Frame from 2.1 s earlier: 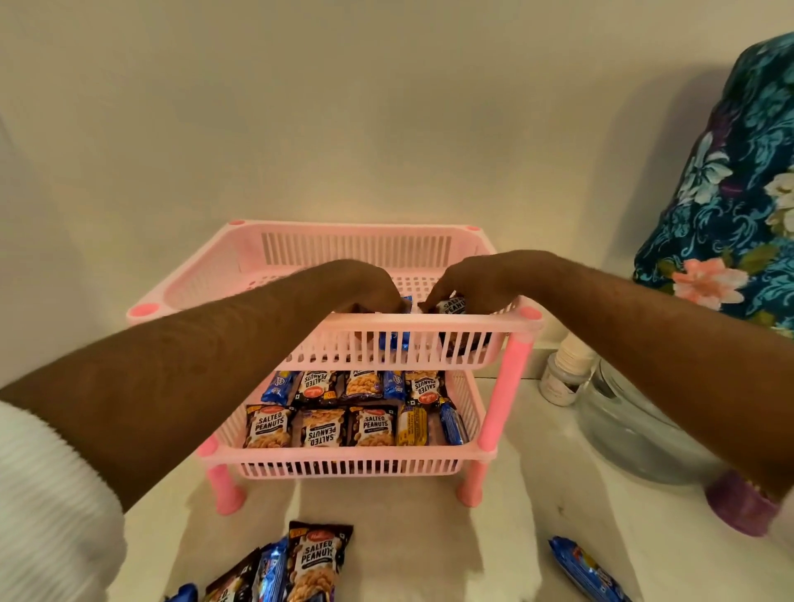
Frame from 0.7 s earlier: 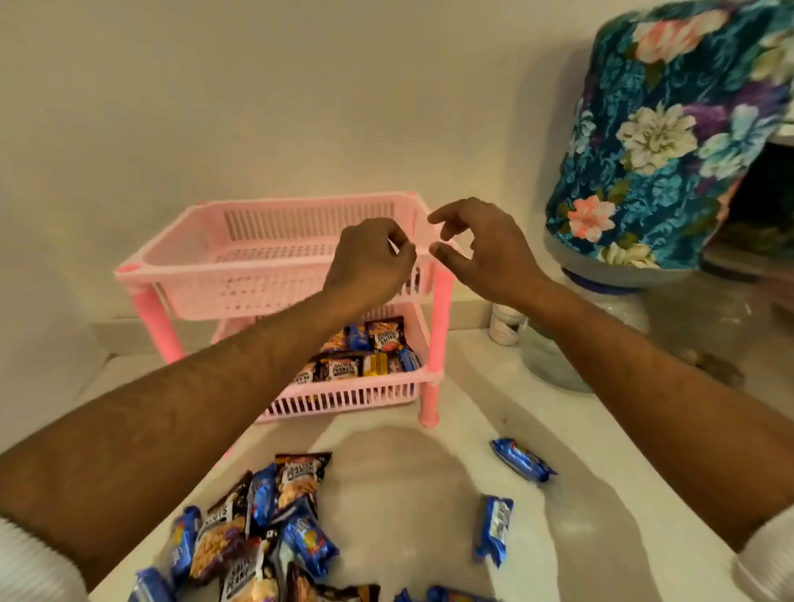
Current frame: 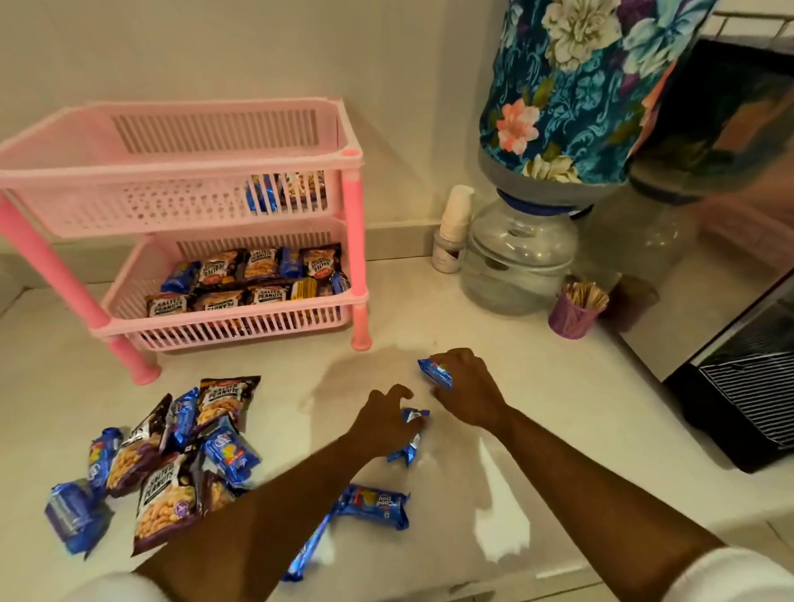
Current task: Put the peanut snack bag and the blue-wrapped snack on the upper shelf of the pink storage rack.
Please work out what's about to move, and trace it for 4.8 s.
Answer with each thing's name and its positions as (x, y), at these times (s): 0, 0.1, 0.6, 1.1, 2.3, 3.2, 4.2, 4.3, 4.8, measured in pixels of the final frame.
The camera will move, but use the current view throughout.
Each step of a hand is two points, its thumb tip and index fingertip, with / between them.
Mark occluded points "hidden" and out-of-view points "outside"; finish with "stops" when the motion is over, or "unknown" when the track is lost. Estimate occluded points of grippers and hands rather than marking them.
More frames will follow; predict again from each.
blue-wrapped snack: (435, 372) (434, 372) (438, 387) (386, 287) (206, 168) (217, 198) stops
blue-wrapped snack: (411, 436) (415, 432) (396, 425) (336, 295) (134, 186) (152, 196) (164, 199) stops
salted peanuts bag: (139, 448) (139, 448) (139, 448) (139, 448) (139, 448) (139, 448) (139, 448) (139, 448) (152, 438)
left hand: (428, 419)/(411, 400) (431, 429)/(416, 402) (403, 422)/(397, 400) (335, 286)/(345, 258) (169, 172)/(170, 169) (154, 173)/(165, 171) (121, 358)/(126, 360) (106, 404)/(115, 403) (135, 430)/(124, 416)
right hand: (434, 391)/(432, 361) (436, 400)/(425, 368) (435, 402)/(431, 381) (371, 307)/(380, 271) (185, 173)/(216, 165) (202, 167)/(208, 164) (181, 343)/(185, 350) (195, 379)/(201, 383) (199, 389)/(242, 385)

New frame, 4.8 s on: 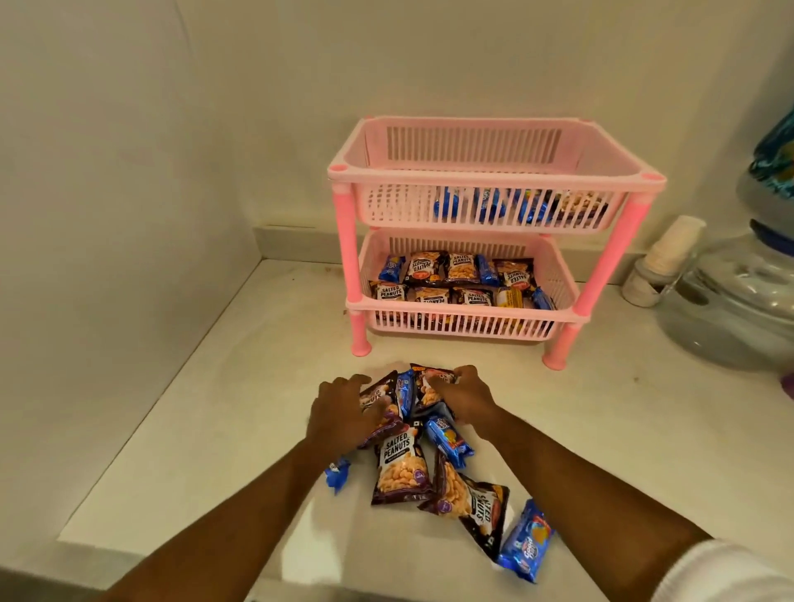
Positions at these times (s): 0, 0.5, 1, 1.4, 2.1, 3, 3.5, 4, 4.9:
salted peanuts bag: (431, 387) (444, 377) (447, 338) (449, 259) (427, 112) (395, 201) stops
salted peanuts bag: (378, 405) (392, 409) (418, 338) (420, 274) (370, 74) (386, 94) (401, 132) (404, 173) (399, 169)
left hand: (388, 396)/(368, 381) (388, 403)/(382, 383) (402, 332)/(402, 325) (427, 244)/(434, 239) (372, 67)/(363, 42) (385, 83)/(379, 64) (400, 112)/(408, 116) (394, 162)/(399, 160) (373, 154)/(384, 146)
right hand: (428, 372)/(454, 377) (436, 380)/(462, 371) (446, 336)/(447, 326) (452, 244)/(431, 241) (422, 101)/(441, 78) (396, 191)/(387, 181) (405, 110)/(409, 126) (411, 152)/(418, 139) (420, 159)/(406, 150)

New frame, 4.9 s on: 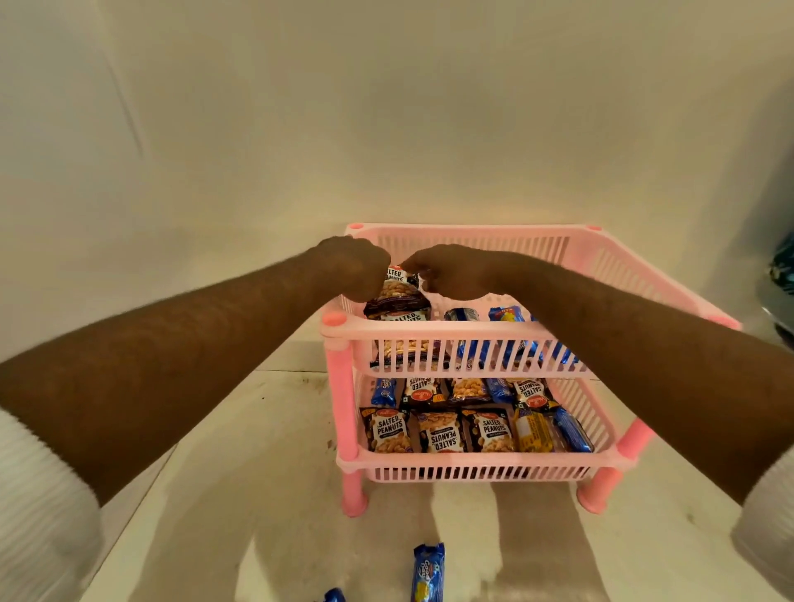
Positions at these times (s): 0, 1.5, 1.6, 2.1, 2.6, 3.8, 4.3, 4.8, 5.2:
salted peanuts bag: hidden outside outside outside (483, 585) (457, 272) (456, 284) (465, 290) (466, 287)
blue-wrapped snack: hidden outside outside outside (543, 555) (512, 272) (510, 286) stops
left hand: (370, 280)/(380, 265) outside outside outside (494, 541)/(480, 503) (470, 252)/(446, 245) (449, 269)/(454, 245) (463, 290)/(466, 263) (462, 285)/(463, 256)
right hand: (426, 283)/(406, 269) outside outside outside/(501, 601) (534, 550)/(547, 511) (492, 272)/(499, 251) (490, 279)/(502, 268) (486, 277)/(505, 278) (486, 269)/(505, 277)

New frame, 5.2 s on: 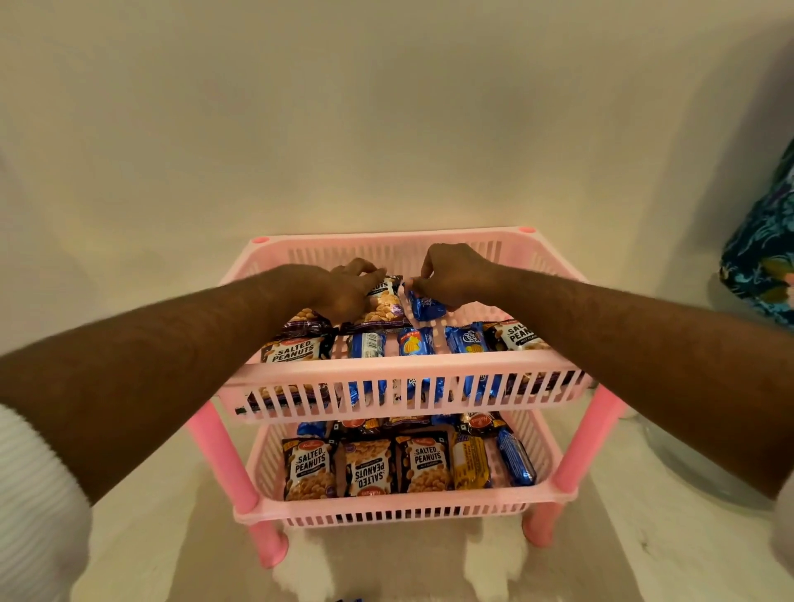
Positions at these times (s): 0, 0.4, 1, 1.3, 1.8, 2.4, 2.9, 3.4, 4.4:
blue-wrapped snack: outside outside outside outside outside outside (405, 596) (412, 355) (453, 305)
salted peanuts bag: outside outside outside outside outside outside (481, 601) (491, 370) (489, 286)
left hand: (378, 302)/(384, 267) (369, 272)/(371, 246) (343, 517)/(345, 493) outside outside outside (412, 597)/(405, 576) (483, 371)/(417, 337) (467, 288)/(453, 277)
right hand: (403, 282)/(428, 290) (436, 246)/(457, 261) (390, 475)/(401, 474) outside outside outside (490, 544)/(512, 555) (516, 339)/(534, 325) (502, 284)/(501, 244)

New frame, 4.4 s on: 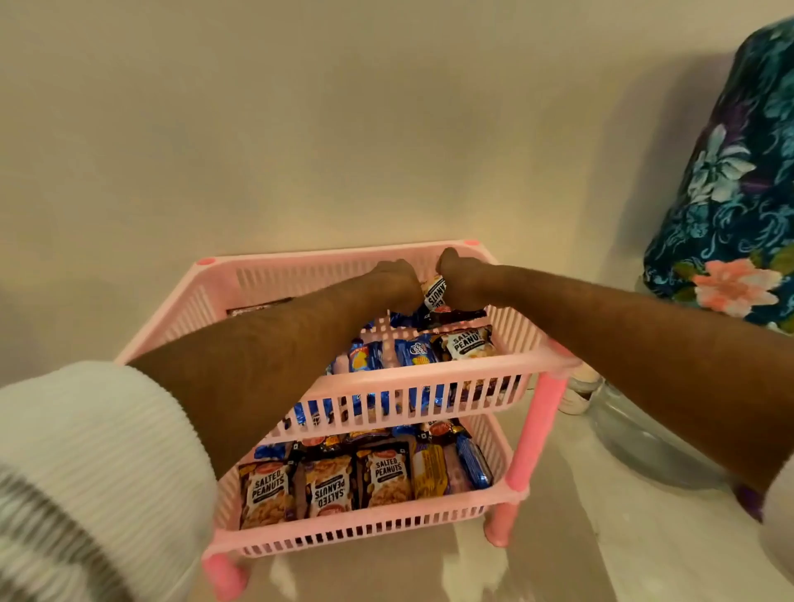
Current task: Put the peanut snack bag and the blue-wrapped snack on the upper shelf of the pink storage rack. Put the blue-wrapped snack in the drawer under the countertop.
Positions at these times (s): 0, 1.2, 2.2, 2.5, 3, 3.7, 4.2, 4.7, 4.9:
left hand: (415, 301)/(403, 290) (372, 309)/(367, 289) (342, 356)/(351, 339) (393, 507)/(410, 447) outside outside outside outside outside
right hand: (449, 296)/(447, 256) (443, 321)/(434, 301) (432, 350)/(435, 298) (462, 446)/(471, 385) outside outside outside outside outside

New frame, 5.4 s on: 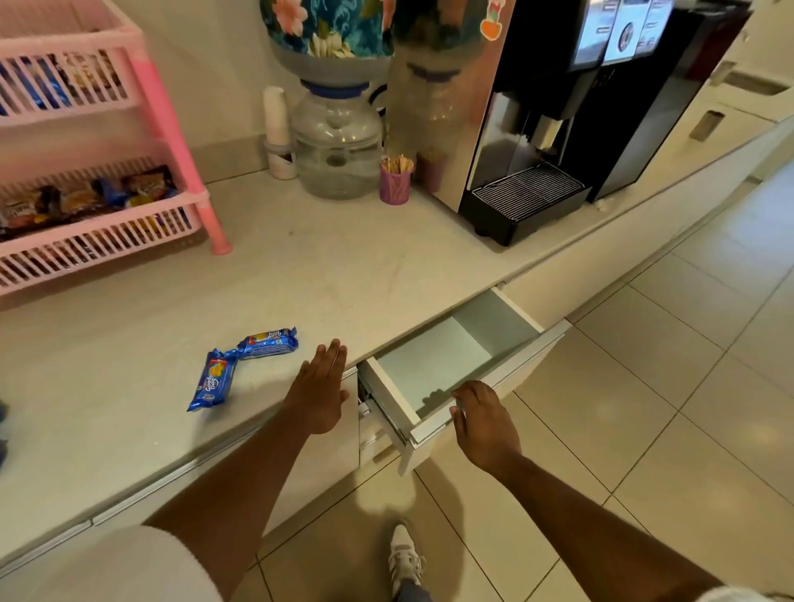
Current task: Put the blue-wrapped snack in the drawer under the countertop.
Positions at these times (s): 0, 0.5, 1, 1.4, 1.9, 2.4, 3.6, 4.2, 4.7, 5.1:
blue-wrapped snack: (213, 380) (213, 380) (216, 369) (224, 373) (359, 357) (432, 368) (426, 415) (421, 415) (427, 421) (427, 421)
blue-wrapped snack: (268, 343) (268, 343) (263, 346) (264, 348) (392, 339) (449, 353) (446, 404) stops
left hand: (345, 390)/(340, 344) (323, 381)/(323, 354) (214, 376)/(183, 368) (226, 376)/(212, 381) (362, 358)/(357, 361) (436, 361)/(430, 366) (427, 410)/(411, 420) (410, 412)/(415, 423) (428, 400)/(422, 405) (413, 368)/(413, 363)
right hand: (456, 408)/(453, 393) (416, 390)/(418, 376) (278, 361)/(276, 332) (274, 361)/(271, 334) (383, 360)/(379, 335) (441, 361)/(456, 353) (445, 412)/(450, 392) (439, 416)/(446, 394) (456, 398)/(462, 389) (429, 364)/(437, 369)

